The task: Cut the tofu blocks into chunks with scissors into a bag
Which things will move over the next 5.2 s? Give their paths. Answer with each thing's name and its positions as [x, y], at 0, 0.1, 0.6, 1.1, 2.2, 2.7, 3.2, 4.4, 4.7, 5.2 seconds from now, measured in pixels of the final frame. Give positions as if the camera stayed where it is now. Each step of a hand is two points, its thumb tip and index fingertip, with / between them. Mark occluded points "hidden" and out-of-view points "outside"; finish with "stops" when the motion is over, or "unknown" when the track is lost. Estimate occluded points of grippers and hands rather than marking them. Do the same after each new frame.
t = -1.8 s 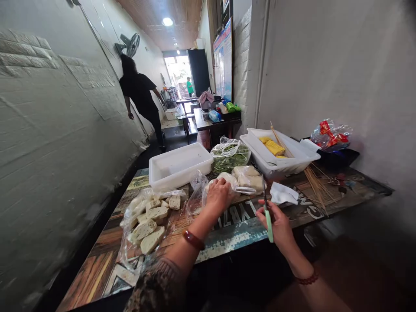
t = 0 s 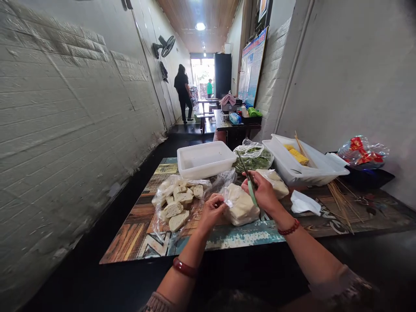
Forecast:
green-handled scissors: [248, 179] [242, 191] [237, 191] [245, 189] [238, 181] [227, 200] [272, 202] [279, 220] [271, 226] [240, 203]
clear bag of whole tofu blocks: [240, 205] [238, 206] [237, 208] [236, 206] [238, 209] [232, 207] [236, 205] [239, 211] [238, 208] [237, 212]
left hand: [228, 204]/[227, 207] [229, 204]/[227, 206] [228, 204]/[230, 207] [226, 200]/[226, 200] [227, 202]/[229, 201] [224, 207]/[228, 205] [199, 201]/[197, 202] [228, 249]/[231, 251] [210, 220]/[216, 218] [224, 207]/[227, 202]
right hand: [243, 186]/[241, 175] [238, 196]/[234, 185] [234, 200]/[231, 188] [237, 197]/[238, 187] [228, 189]/[230, 176] [235, 208]/[229, 199] [264, 204]/[267, 194] [274, 225]/[276, 214] [281, 235]/[272, 222] [244, 213]/[242, 201]

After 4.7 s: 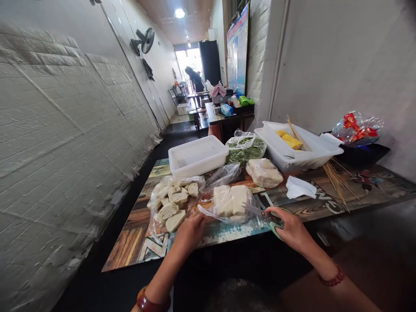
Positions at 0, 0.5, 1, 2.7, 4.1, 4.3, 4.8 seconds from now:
green-handled scissors: [266, 217] [233, 198] [229, 185] [250, 182] [248, 179] stops
left hand: [205, 218]/[211, 215] [217, 203]/[220, 198] [221, 175]/[219, 178] [178, 248]/[179, 235] [184, 235]/[183, 229] stops
right hand: [276, 225]/[267, 213] [238, 208]/[234, 196] [232, 193]/[231, 183] [248, 186]/[246, 180] [245, 180]/[242, 177] stops

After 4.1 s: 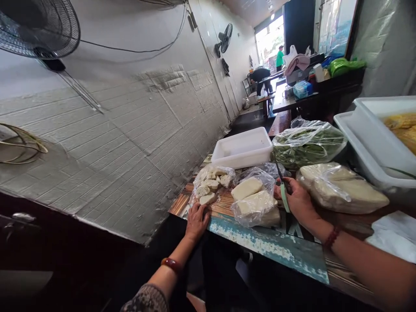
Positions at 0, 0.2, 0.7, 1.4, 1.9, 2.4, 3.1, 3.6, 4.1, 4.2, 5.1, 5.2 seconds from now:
green-handled scissors: [282, 185] [283, 184] [284, 185] [286, 185] [263, 165] [226, 147] [224, 147] [235, 142] [246, 140] [246, 154] [250, 170] [262, 179]
clear bag of cut tofu chunks: [212, 184] [212, 184] [212, 184] [215, 181] [210, 184] [205, 185] [201, 193] [213, 190] [222, 183] [220, 187] [206, 183] [206, 182]
left hand: [207, 213]/[209, 208] [208, 213]/[209, 208] [206, 212]/[209, 209] [200, 196]/[202, 197] [200, 200]/[203, 202] [179, 186]/[180, 188] [175, 199]/[182, 199] [201, 197]/[203, 176] [211, 197]/[209, 174] [209, 199]/[209, 177] [214, 198]/[220, 192] [216, 190]/[221, 185]
right hand: [274, 186]/[277, 181] [275, 186]/[278, 181] [275, 186]/[278, 181] [278, 184]/[281, 180] [259, 175]/[261, 164] [221, 152]/[223, 146] [215, 155]/[226, 146] [233, 152]/[235, 144] [246, 148]/[245, 141] [247, 157]/[247, 152] [242, 175]/[248, 169] [251, 179]/[259, 173]

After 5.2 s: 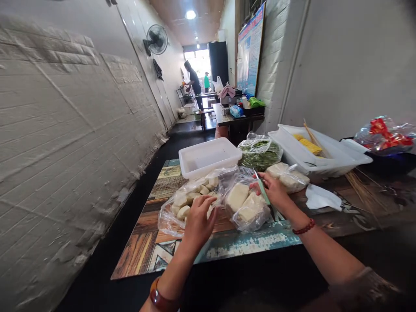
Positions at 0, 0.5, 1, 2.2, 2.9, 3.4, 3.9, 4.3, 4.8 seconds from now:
green-handled scissors: [259, 183] [262, 187] [248, 190] [253, 207] [248, 187] [255, 202] [256, 197] [240, 205] [289, 203]
clear bag of whole tofu blocks: [247, 206] [246, 206] [240, 209] [244, 203] [244, 202] [242, 204] [242, 201] [240, 195] [245, 203]
left hand: [218, 207]/[219, 200] [239, 201]/[233, 197] [243, 205]/[236, 193] unknown
right hand: [252, 185]/[252, 178] [260, 190]/[260, 183] [249, 201]/[249, 189] [255, 211]/[256, 201] [252, 199]/[249, 183] [260, 209]/[254, 194] [266, 208]/[254, 189] [258, 211]/[240, 196] [280, 208]/[279, 196]

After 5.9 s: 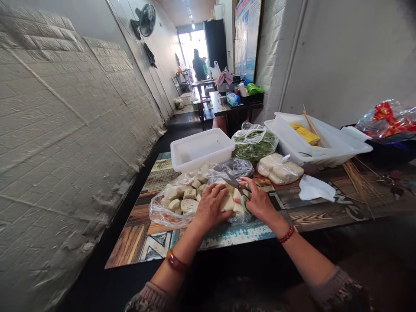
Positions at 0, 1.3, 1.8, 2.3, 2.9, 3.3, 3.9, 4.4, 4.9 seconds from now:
green-handled scissors: [240, 190] [228, 198] [230, 194] [236, 192] [225, 224] [216, 198] [213, 208] stops
clear bag of whole tofu blocks: [232, 204] [227, 203] [227, 201] [223, 202] [216, 206] [239, 190] [250, 180] stops
white tofu block: [225, 198] [218, 198] [217, 198] [196, 196] [173, 205] [161, 211] [164, 199] [167, 193] [176, 196]
left hand: [229, 212]/[231, 191] [226, 208]/[227, 197] [228, 209]/[228, 192] [186, 193]/[188, 182] [152, 208]/[156, 201] [138, 217]/[148, 207] [155, 207]/[154, 198] [158, 200]/[158, 192] [172, 205]/[168, 196]
right hand: [240, 197]/[239, 179] [235, 207]/[229, 192] [233, 206]/[229, 189] [235, 205]/[234, 189] [212, 230]/[210, 212] [207, 201]/[211, 192] [210, 218]/[206, 201] [206, 217]/[200, 200] [208, 219]/[201, 207]

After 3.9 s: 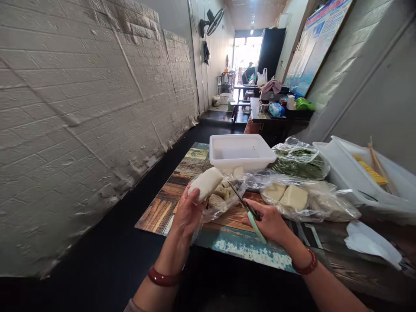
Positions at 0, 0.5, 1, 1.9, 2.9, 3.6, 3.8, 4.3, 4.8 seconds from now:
green-handled scissors: [248, 211] [244, 206] [247, 208] [258, 195] [261, 195] [243, 199] [244, 199] [245, 196] [242, 199]
white tofu block: [206, 184] [210, 180] [217, 185] [221, 160] [210, 178] [215, 180] [219, 180] stops
left hand: [199, 189]/[197, 179] [203, 183]/[201, 175] [214, 193]/[209, 183] [216, 159]/[216, 158] [204, 179]/[208, 174] [211, 183]/[212, 176] [216, 182]/[215, 176] [216, 182]/[217, 175] [223, 182]/[223, 177]
right hand: [243, 220]/[241, 201] [241, 217]/[234, 197] [244, 221]/[236, 205] [255, 200]/[253, 203] [263, 196]/[250, 198] [240, 213]/[234, 200] [241, 210]/[236, 199] [242, 200]/[239, 202] [240, 209]/[233, 198]

